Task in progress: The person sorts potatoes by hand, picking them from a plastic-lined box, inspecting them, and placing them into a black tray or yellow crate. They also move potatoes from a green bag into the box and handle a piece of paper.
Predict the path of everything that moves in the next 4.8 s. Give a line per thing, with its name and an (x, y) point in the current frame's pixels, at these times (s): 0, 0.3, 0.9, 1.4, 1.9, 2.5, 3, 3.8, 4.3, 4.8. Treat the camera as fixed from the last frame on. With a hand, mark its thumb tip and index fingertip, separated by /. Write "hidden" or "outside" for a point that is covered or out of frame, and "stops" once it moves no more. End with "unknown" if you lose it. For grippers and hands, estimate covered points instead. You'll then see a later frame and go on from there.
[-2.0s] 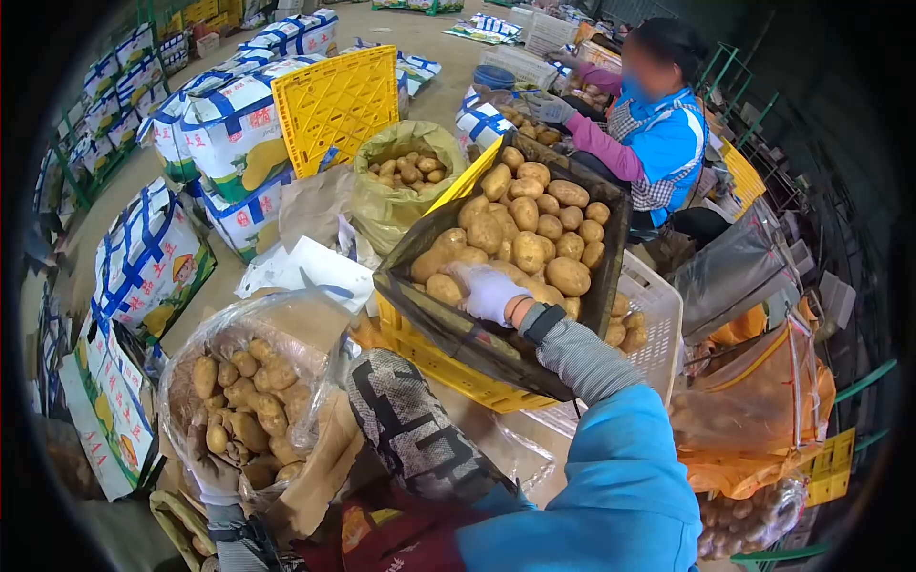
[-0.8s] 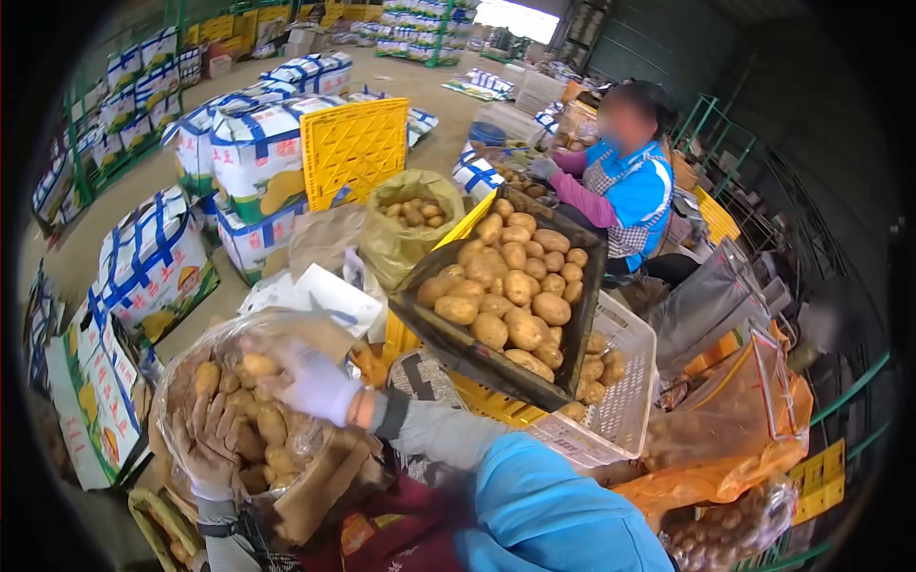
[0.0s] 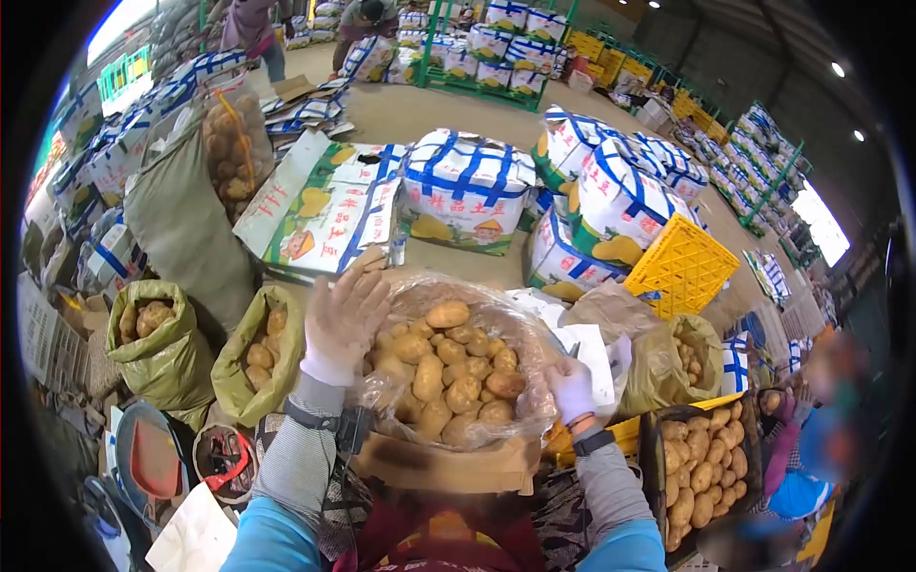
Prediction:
left hand: (320, 280)/(361, 267) (259, 280)/(296, 261) (261, 283)/(301, 268) (283, 277)/(323, 266) (335, 281)/(367, 268) (331, 285)/(367, 279) (303, 272)/(339, 264) (474, 363)/(468, 345) (486, 392)/(487, 351) (475, 393)/(481, 347)
right hand: (548, 365)/(552, 373) (434, 376)/(443, 371) (392, 338)/(392, 328) (390, 323)/(393, 315) (571, 360)/(592, 332) (563, 360)/(566, 366) (449, 373)/(460, 360) (488, 373)/(494, 353) (497, 352)/(495, 359) (506, 344)/(498, 340)

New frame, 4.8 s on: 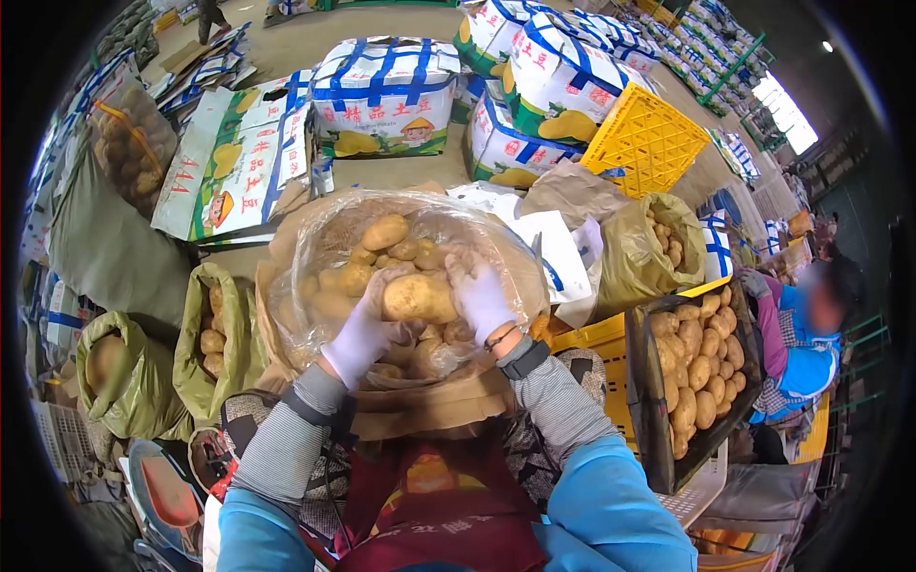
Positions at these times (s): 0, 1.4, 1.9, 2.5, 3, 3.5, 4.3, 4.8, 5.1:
large oblong potato: (419, 297) (374, 281) (614, 258) (657, 335) (392, 305) stops
left hand: (416, 330)/(412, 271) (389, 279)/(410, 280) (427, 287)/(436, 281) (422, 291)/(429, 291) (292, 286)/(311, 284) (330, 283)/(337, 256) (278, 270)/(301, 262) (455, 278)/(490, 266) (653, 339)/(649, 345)
right hand: (446, 258)/(437, 253) (425, 266)/(421, 254) (706, 289)/(680, 267) (723, 359)/(708, 330) (461, 297)/(465, 287) (592, 264)/(591, 253) (748, 451)/(744, 436) (725, 439)/(731, 429) (665, 482)/(665, 476)

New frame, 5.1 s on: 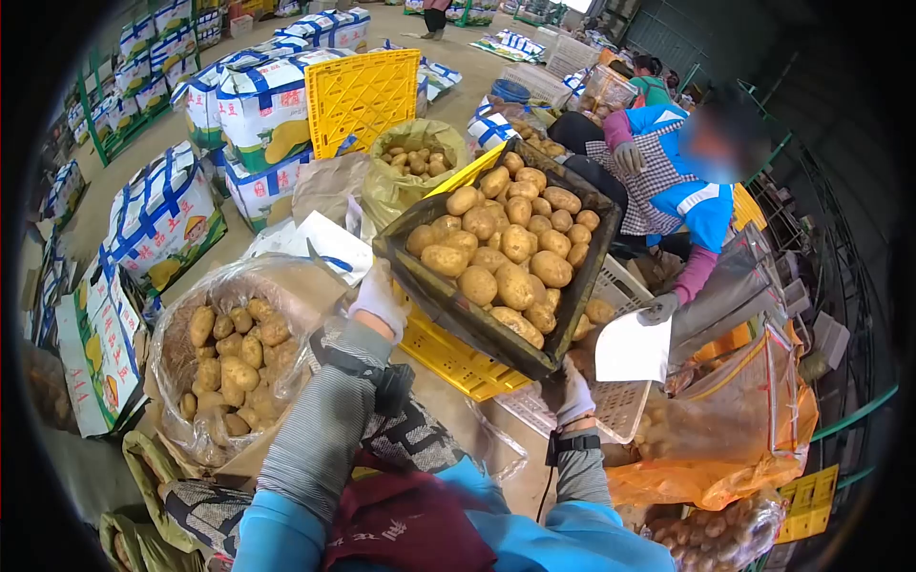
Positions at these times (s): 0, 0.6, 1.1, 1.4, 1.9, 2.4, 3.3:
black plastic crate liner: (501, 257) (496, 254) (503, 251) (507, 253) (494, 261) (492, 273) (496, 288)
white paper sheet: (633, 347) (633, 347) (633, 347) (633, 347) (633, 347) (633, 347) (521, 223)
left hand: (382, 255)/(394, 262) (389, 264)/(381, 269) (407, 286)/(388, 258) (458, 327)/(446, 263) (460, 327)/(468, 311) (468, 319)/(466, 307) (458, 332)/(467, 334)
right hand: (555, 360)/(552, 354) (584, 333)/(602, 319) (429, 305)/(437, 291) (448, 312)/(462, 305) (442, 319)/(446, 330) (453, 305)/(451, 320) (565, 270)/(580, 262)

